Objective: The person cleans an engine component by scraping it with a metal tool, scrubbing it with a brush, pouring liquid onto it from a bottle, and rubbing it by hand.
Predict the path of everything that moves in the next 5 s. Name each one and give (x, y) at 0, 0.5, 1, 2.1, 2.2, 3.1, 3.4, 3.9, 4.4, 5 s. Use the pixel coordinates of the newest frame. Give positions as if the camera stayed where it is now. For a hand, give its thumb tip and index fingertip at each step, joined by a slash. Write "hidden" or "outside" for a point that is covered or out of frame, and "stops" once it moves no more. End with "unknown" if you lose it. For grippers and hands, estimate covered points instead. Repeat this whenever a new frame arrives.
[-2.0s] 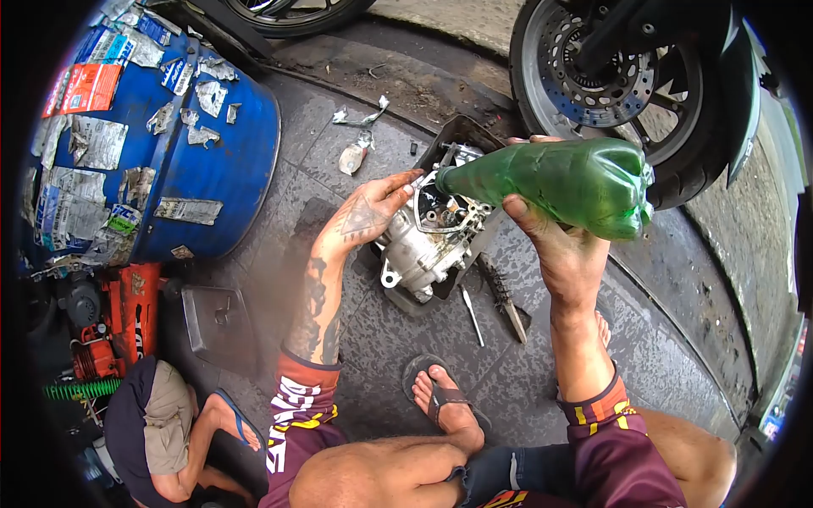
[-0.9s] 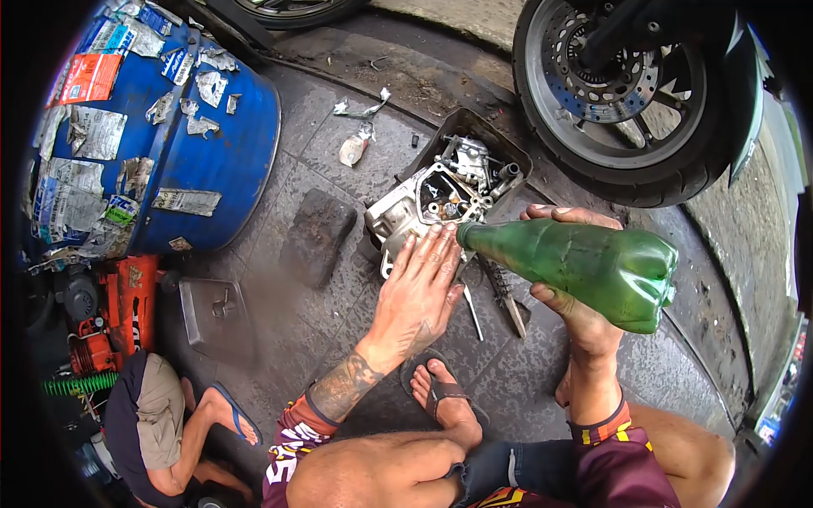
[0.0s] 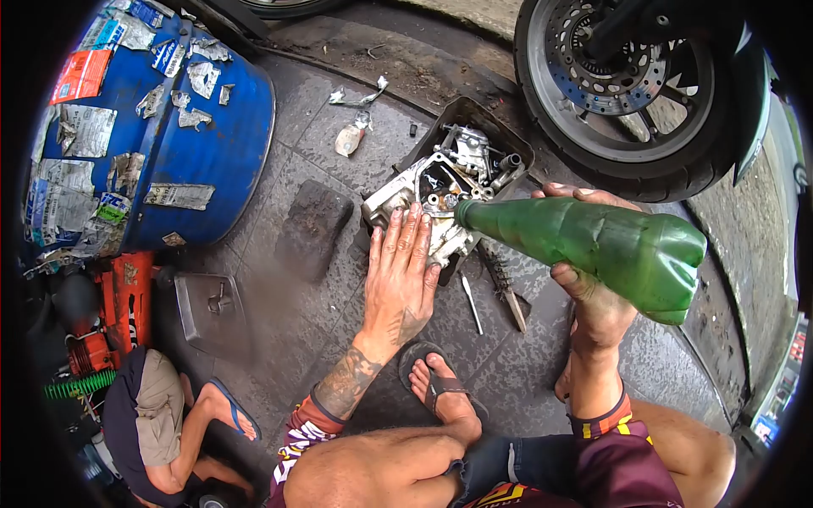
green plastic bottle: (594, 245) (605, 231) (614, 231) (595, 199) (593, 191) stops
silver engine cylinder head: (418, 211) (418, 210) (436, 214) (449, 218) (449, 217) (436, 217) stops
left hand: (434, 265)/(426, 216) (461, 241)/(462, 194) (425, 225)/(428, 191) (446, 199)/(449, 169) (447, 198)/(446, 169) (410, 207)/(413, 172) (409, 204)/(408, 170) (411, 196)/(411, 169) (411, 189)/(414, 168) (411, 188)/(414, 168)
right hand: (534, 277)/(576, 192) (555, 256)/(601, 178) (552, 253)/(592, 177) (528, 216)/(566, 153) (521, 210)/(562, 146) unknown

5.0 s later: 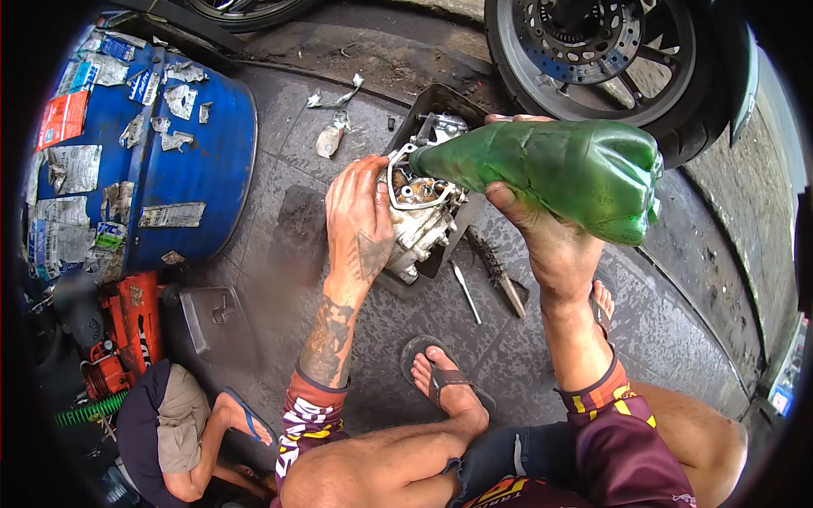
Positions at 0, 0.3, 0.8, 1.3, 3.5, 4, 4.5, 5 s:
green plastic bottle: (553, 169) (554, 172) (555, 178) (567, 160) (560, 162) (578, 159) (570, 171) (569, 190)
right hand: (480, 192)/(513, 124) (483, 203)/(519, 133) (481, 212)/(516, 137) (503, 178)/(540, 116) (477, 200)/(515, 114) (497, 192)/(534, 113) (494, 228)/(529, 127) (481, 242)/(517, 147)

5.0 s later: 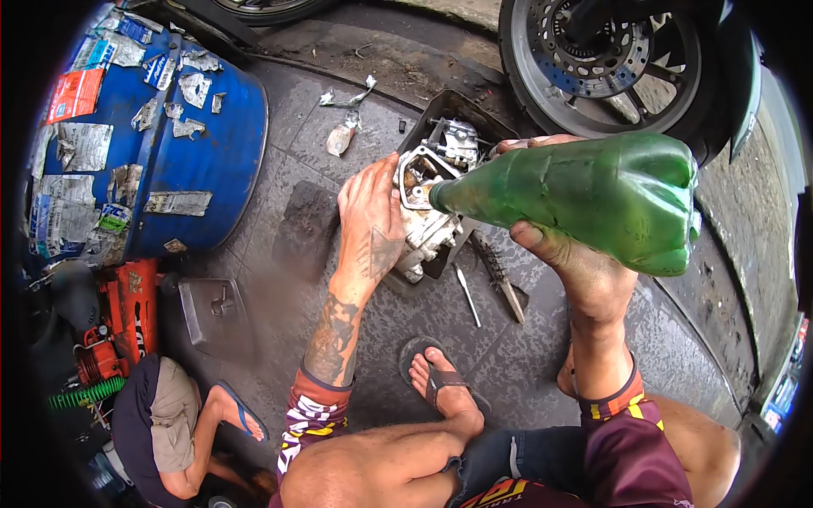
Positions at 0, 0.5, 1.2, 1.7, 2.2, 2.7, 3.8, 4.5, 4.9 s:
green plastic bottle: (578, 194) (599, 213) (592, 226) (611, 207) (603, 222) (627, 196) (600, 212) (585, 200) (578, 211)
silver engine cylinder head: (422, 211) (408, 200) (400, 202) (415, 215) (415, 215) (415, 215) (407, 205) stops
left hand: (397, 191)/(395, 155) (439, 256)/(423, 204) (447, 272)/(428, 219) (388, 182)/(410, 151) (353, 134)/(410, 122) (396, 120)/(413, 129) (462, 214)/(451, 179) (447, 243)/(443, 198) (445, 251)/(440, 202)
right hand: (496, 238)/(531, 153) (522, 243)/(571, 144) (507, 277)/(568, 155) (565, 241)/(602, 142) (531, 287)/(574, 146) (570, 234)/(605, 116) (524, 241)/(573, 155) (521, 234)/(564, 150) (521, 247)/(559, 165)

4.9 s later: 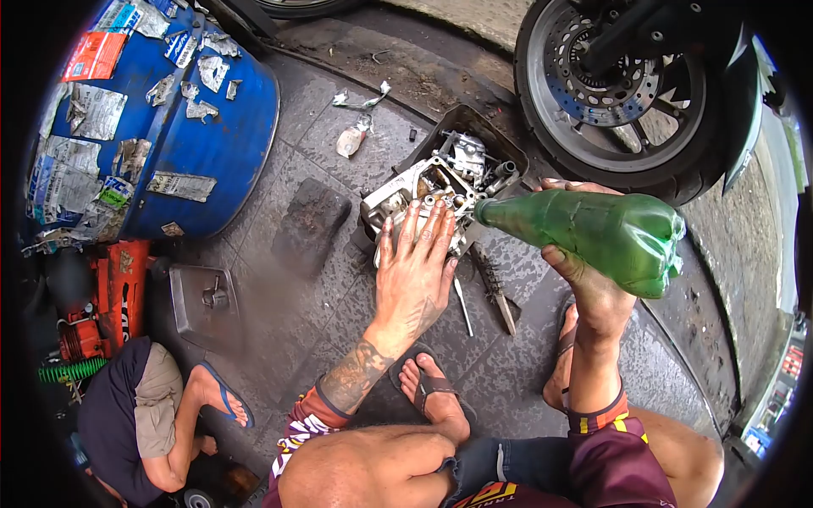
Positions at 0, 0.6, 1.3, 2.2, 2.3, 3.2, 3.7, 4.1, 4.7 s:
green plastic bottle: (587, 230) (594, 214) (538, 242) (412, 352) (415, 357) (452, 317) stops
thin metal scraping tool: (462, 306) (462, 306) (462, 306) (459, 305) (456, 312) (527, 194) (486, 149) (466, 150) (461, 184)
left hand: (451, 259)/(452, 212) (462, 249)/(459, 200) (513, 259)/(500, 222) (446, 391)/(432, 341) (444, 390)/(434, 348) (474, 335)/(459, 298) (477, 364)/(437, 293) (437, 370)/(402, 304) (440, 233)/(384, 174)
right hand: (534, 258)/(574, 188) (546, 233)/(580, 173) (579, 269)/(557, 239) (469, 322)/(476, 313) (466, 329)/(478, 319) (530, 199)/(509, 178) (475, 147)/(474, 155) (462, 159)/(461, 154) (468, 184)/(464, 177)

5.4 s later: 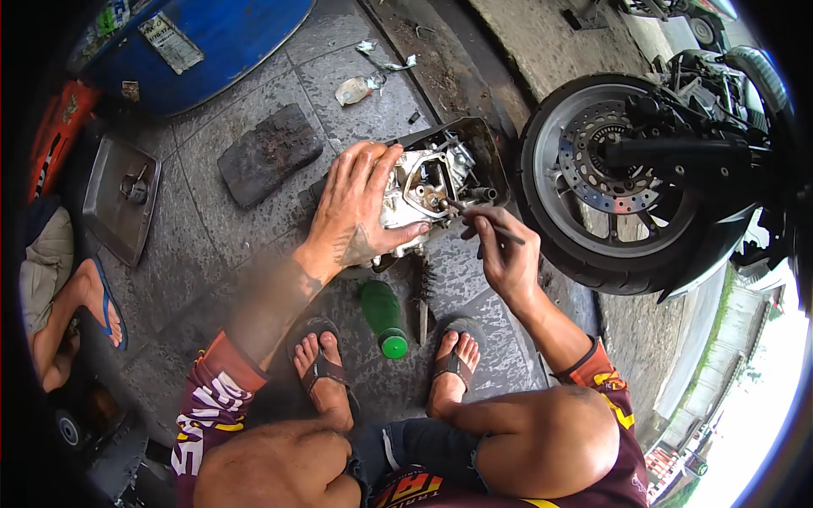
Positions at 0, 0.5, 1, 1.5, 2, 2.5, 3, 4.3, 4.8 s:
thin metal scraping tool: (488, 222) (485, 213) (468, 178) (468, 179) (470, 196) (464, 149) (462, 148) (455, 179) (465, 165)
right hand: (478, 218)/(471, 211) (467, 213)/(466, 208) (458, 176)/(450, 181) (457, 174)/(456, 173) (451, 195)/(444, 187) (451, 162)/(448, 152) (448, 164)/(446, 156) (449, 177)/(450, 177) (451, 172)/(449, 171)

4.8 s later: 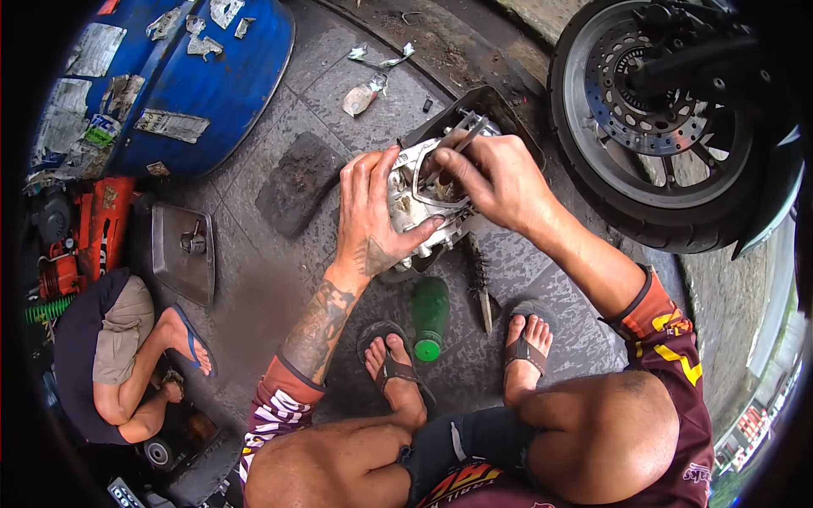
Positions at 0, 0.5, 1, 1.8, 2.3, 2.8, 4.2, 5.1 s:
thin metal scraping tool: (457, 149) (479, 166) (464, 146) (479, 147) (468, 159) (459, 175) (473, 139) (453, 166)
right hand: (440, 162)/(445, 160) (464, 166)/(463, 163) (450, 159)/(448, 150) (463, 159)/(464, 151) (454, 168)/(457, 159) (448, 180)/(446, 167) (455, 158)/(452, 151) (441, 164)/(433, 154)

